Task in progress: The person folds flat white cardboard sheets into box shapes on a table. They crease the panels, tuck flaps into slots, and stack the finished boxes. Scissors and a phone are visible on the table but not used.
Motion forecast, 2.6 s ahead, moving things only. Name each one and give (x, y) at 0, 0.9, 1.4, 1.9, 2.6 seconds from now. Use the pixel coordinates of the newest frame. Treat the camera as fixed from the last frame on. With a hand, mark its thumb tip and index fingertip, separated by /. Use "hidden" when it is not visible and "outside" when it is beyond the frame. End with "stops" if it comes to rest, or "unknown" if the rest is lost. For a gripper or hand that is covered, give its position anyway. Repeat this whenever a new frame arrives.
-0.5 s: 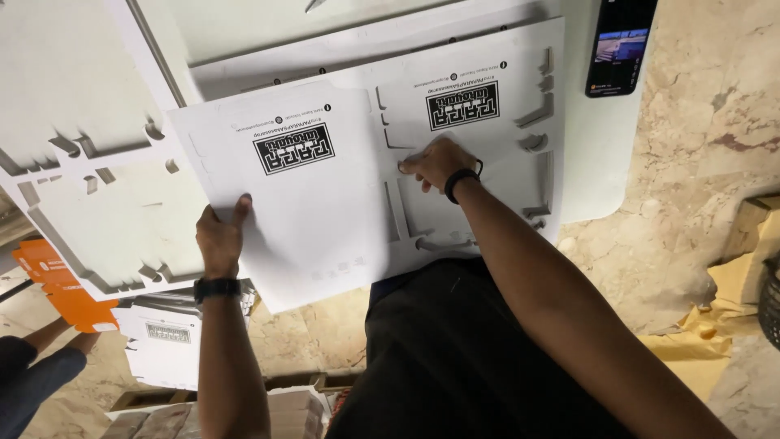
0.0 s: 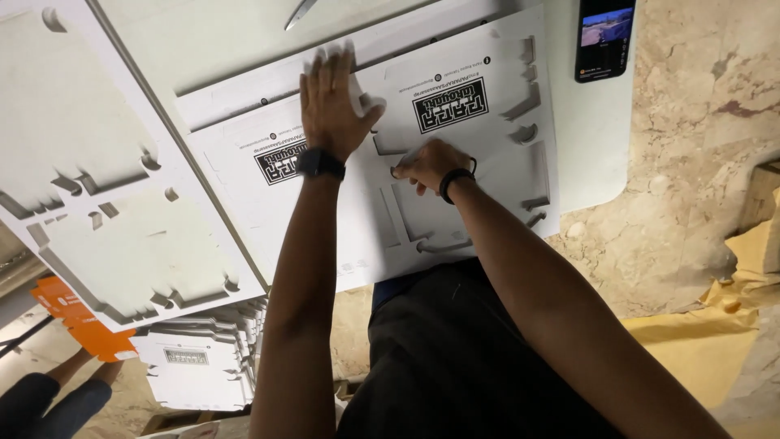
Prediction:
stack of white printed die-cut cardboard sheets: (375, 159) (377, 152) (380, 165) (378, 173) (382, 195)
left hand: (374, 101)/(346, 45) (369, 130)/(358, 133) (366, 147)/(370, 135) (351, 150)/(351, 159) (364, 178)/(362, 184)
right hand: (392, 172)/(400, 178) (392, 163)/(410, 177) (404, 144)/(405, 170) (405, 161)/(415, 176) (391, 154)/(416, 166)

